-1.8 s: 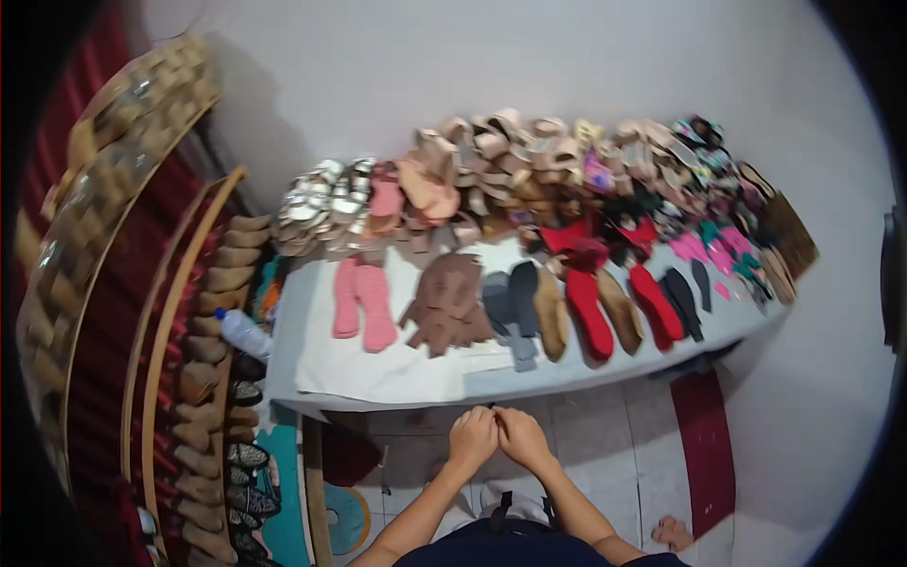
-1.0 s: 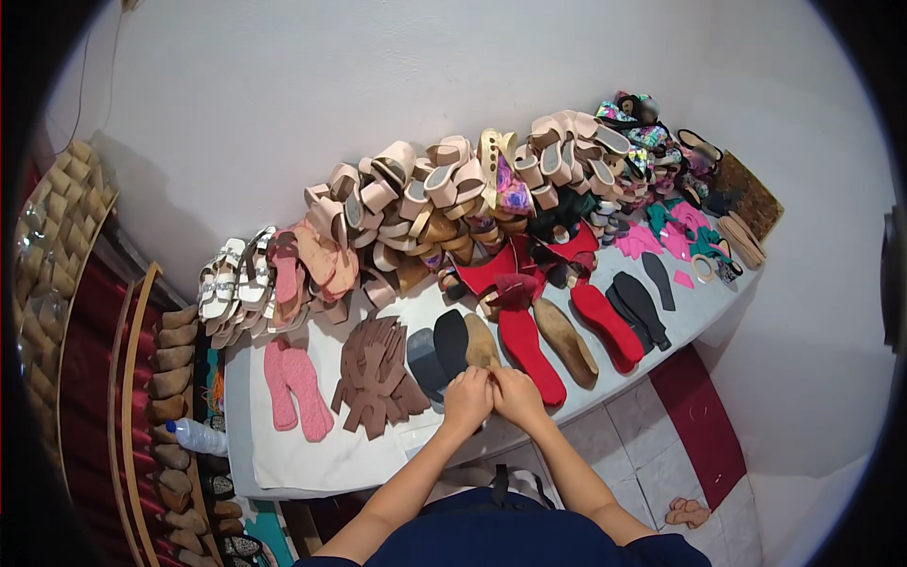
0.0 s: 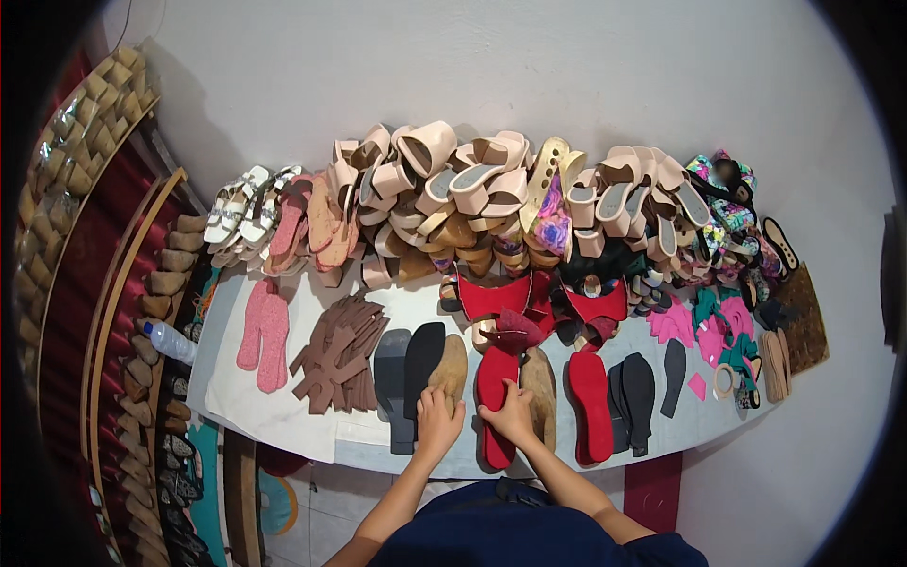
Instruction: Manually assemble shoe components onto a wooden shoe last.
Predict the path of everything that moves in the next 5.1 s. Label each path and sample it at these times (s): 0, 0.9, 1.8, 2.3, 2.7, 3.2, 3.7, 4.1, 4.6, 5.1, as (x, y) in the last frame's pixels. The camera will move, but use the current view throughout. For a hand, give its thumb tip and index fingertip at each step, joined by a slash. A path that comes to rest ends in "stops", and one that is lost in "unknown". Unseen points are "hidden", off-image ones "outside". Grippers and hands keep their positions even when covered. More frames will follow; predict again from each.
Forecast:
red insole: (496, 397) (504, 401) (495, 402) (437, 382) (398, 378) (381, 380) (395, 386) (410, 377) (436, 389) (452, 385)
wooden shoe last: (448, 380) (448, 390) (448, 390) (448, 390) (448, 390) (448, 390) (457, 407) (422, 396) (432, 398) (455, 395)
maroon patterned fabric upper: (516, 327) (516, 327) (516, 327) (516, 327) (514, 285) (501, 336) (501, 336) (501, 336) (501, 336) (506, 311)
left hand: (462, 404)/(443, 385) (496, 417)/(490, 394) (483, 390)/(486, 380) (415, 378)/(443, 382) (376, 372)/(409, 377) (357, 372)/(388, 376) (369, 371)/(399, 371) (395, 375)/(425, 374) (412, 383)/(450, 392) (426, 382)/(469, 392)
right hand: (482, 410)/(509, 379) (493, 402)/(512, 373) (497, 388)/(493, 364) (503, 373)/(528, 362) (522, 287)/(544, 273) (439, 393)/(481, 359) (460, 413)/(487, 385) (420, 420)/(450, 385) (434, 414)/(449, 385) (505, 319)/(508, 324)

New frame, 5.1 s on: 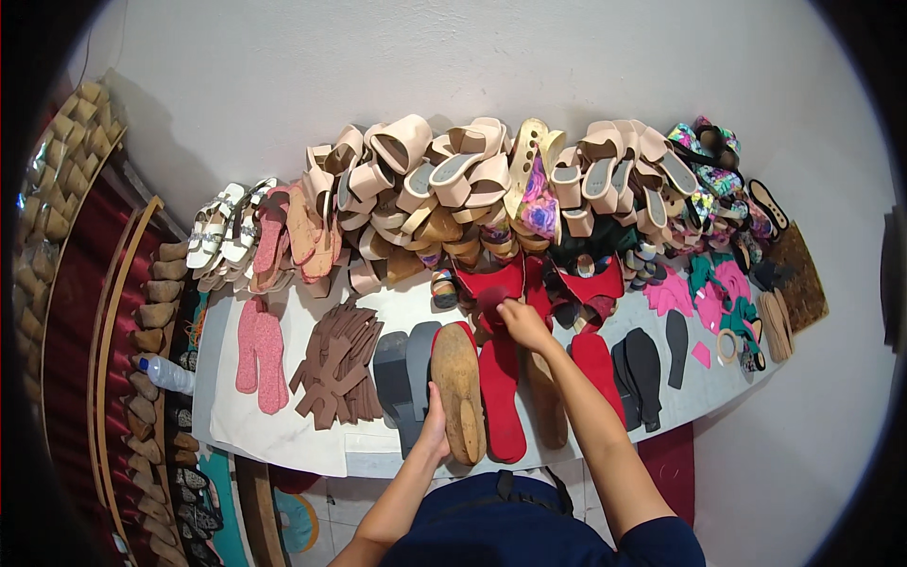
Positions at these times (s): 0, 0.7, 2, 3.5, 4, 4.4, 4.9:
red insole: (453, 383) (486, 378) (490, 388) hidden hidden hidden hidden
wooden shoe last: (458, 393) (490, 389) (510, 408) (514, 405) stops
maroon patterned fabric upper: (499, 301) (535, 296) (550, 327) (519, 359) (519, 354) (560, 334) (522, 361)
left hand: (426, 383)/(472, 387) (457, 380)/(497, 383) (469, 397)/(499, 388) (475, 395)/(505, 387) (484, 394)/(511, 387) stops
right hand: (499, 308)/(503, 312) (546, 290)/(535, 275) (568, 301)/(568, 295) (561, 355)/(557, 359) (563, 350)/(548, 342) (601, 298)/(585, 247) (532, 335)/(499, 327)

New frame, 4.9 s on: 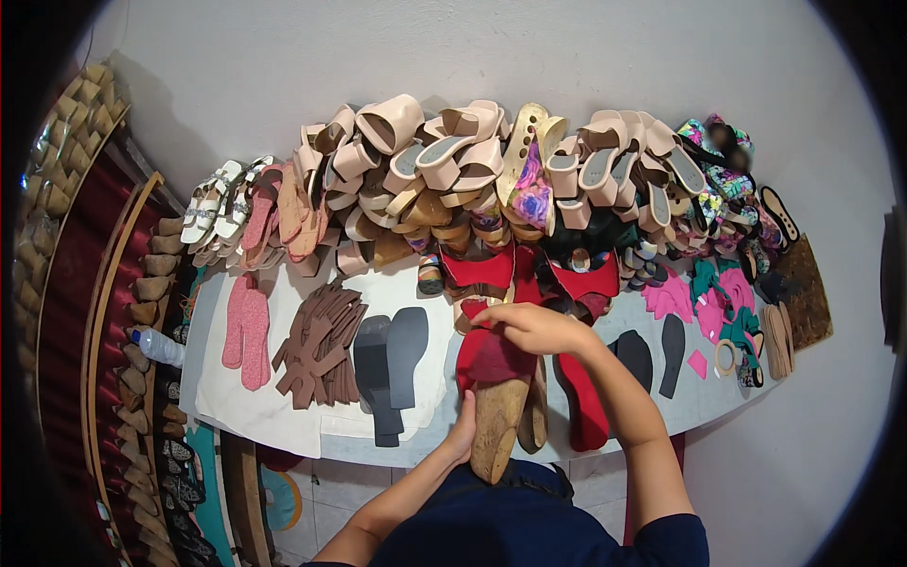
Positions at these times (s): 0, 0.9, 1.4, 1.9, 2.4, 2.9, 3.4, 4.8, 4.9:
wooden shoe last: (497, 404) (498, 407) (495, 405) (499, 409) (492, 413) (502, 416) (505, 417) (500, 424) (500, 425)
maroon patterned fabric upper: (497, 357) (504, 361) (502, 362) (503, 365) (493, 366) (509, 364) (509, 363) (501, 378) (501, 378)
left hand: (463, 387)/(493, 378) (464, 387)/(499, 386) (459, 387)/(490, 382) (457, 390)/(491, 387) (457, 398)/(499, 403) (480, 396)/(513, 404) (473, 403)/(496, 395) (470, 378)/(490, 371) (470, 378)/(490, 371)
right hand: (512, 330)/(478, 320) (539, 309)/(533, 294) (542, 351)/(538, 337) (539, 345)/(534, 332) (539, 342)/(542, 319) (520, 324)/(514, 306) (515, 341)/(510, 333) (506, 352)/(501, 339) (506, 351)/(502, 338)

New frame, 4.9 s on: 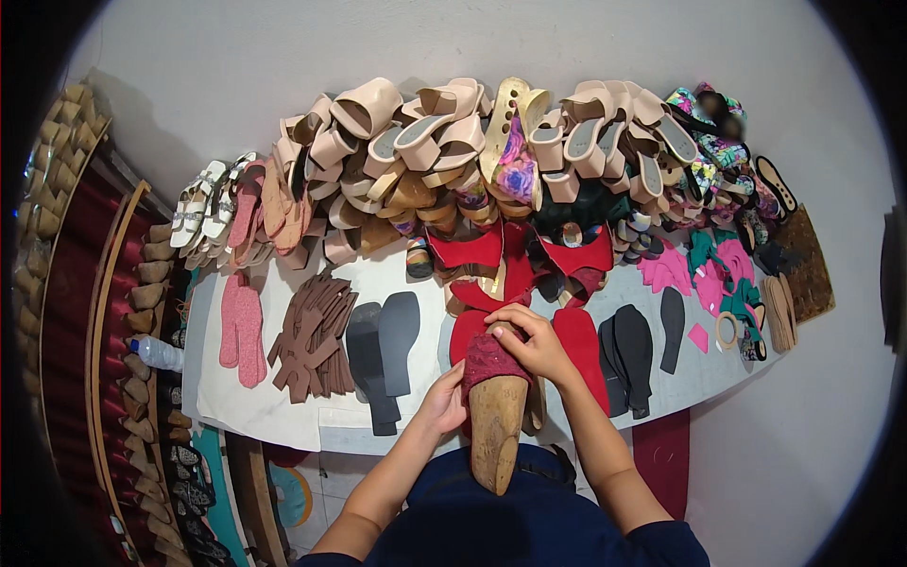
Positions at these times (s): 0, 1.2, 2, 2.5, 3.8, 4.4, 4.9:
left hand: (464, 361)/(484, 353) (458, 362)/(483, 353) (451, 363)/(483, 357) (442, 362)/(478, 354) (441, 362)/(459, 354) (440, 358)/(442, 372) (452, 364)/(452, 364)
right hand: (497, 332)/(492, 319) (542, 328)/(526, 333) (530, 324)/(511, 331) (520, 324)/(498, 329) (511, 329)/(508, 346) (515, 333)/(496, 349) (525, 334)/(496, 338)

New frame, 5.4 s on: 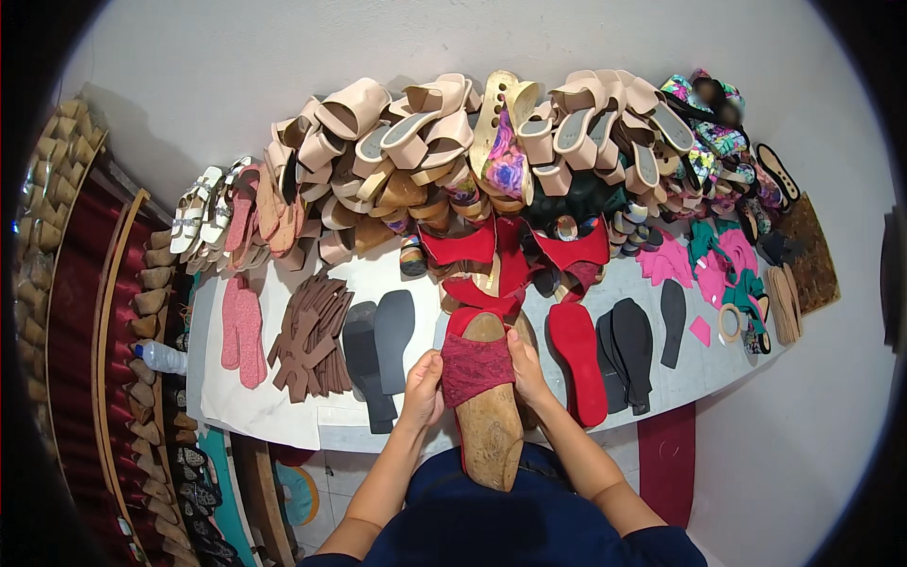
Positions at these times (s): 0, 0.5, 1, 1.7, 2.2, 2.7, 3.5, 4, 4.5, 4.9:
left hand: (434, 356)/(449, 362) (436, 342)/(462, 341) (426, 349)/(437, 347) (459, 360)/(464, 340) (452, 359)/(450, 328) (449, 357)/(448, 328) (461, 356)/(461, 327) (448, 359)/(446, 329) (447, 360)/(446, 329) (441, 356)/(438, 331)
right hand: (514, 330)/(484, 338) (508, 332)/(481, 337) (500, 335)/(475, 339) (507, 334)/(489, 349) (504, 338)/(476, 335) (534, 323)/(486, 316) (526, 268)/(486, 250) (522, 292)/(486, 278) (507, 322)/(473, 314) (508, 305)/(477, 309)

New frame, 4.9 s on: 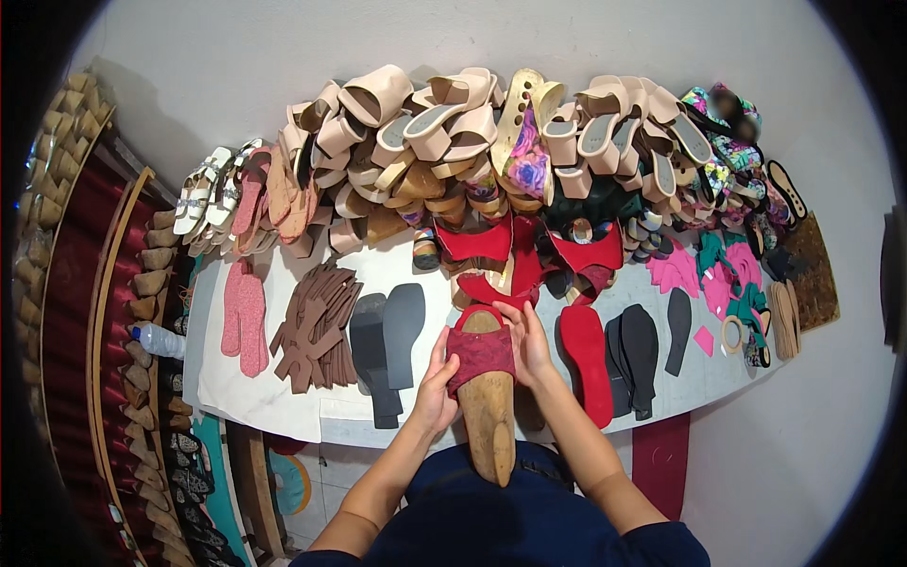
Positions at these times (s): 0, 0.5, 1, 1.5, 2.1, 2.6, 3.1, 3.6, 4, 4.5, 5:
red insole: (480, 393) (478, 407) (478, 406) (476, 402) (458, 396) (460, 377) (465, 366) (468, 364) (463, 353) (463, 358) (465, 374)
wooden shoe last: (485, 397) (505, 396) (505, 396) (499, 395) (473, 392) (475, 374) (478, 365) (483, 350) (476, 352) (473, 358) (475, 373)
maroon patterned fabric upper: (480, 353) (495, 355) (495, 354) (485, 350) (457, 350) (458, 336) (464, 323) (472, 304) (464, 310) (458, 323) (471, 336)
left hand: (455, 354)/(452, 327) (461, 347)/(476, 333) (471, 355)/(470, 323) (449, 355)/(498, 358) (417, 362)/(462, 354) (451, 354)/(482, 349) (457, 344)/(482, 341) (441, 314)/(455, 307) (440, 291)/(467, 290) (412, 296)/(453, 292) (443, 313)/(464, 311)
right hand: (524, 304)/(492, 307) (520, 308)/(495, 312) (522, 309)/(497, 308) (512, 312)/(500, 298) (478, 425)/(497, 356) (486, 415)/(508, 337) (488, 405)/(513, 326) (494, 388)/(518, 317) (486, 395)/(503, 323) (484, 405)/(500, 329) (475, 412)/(508, 348)

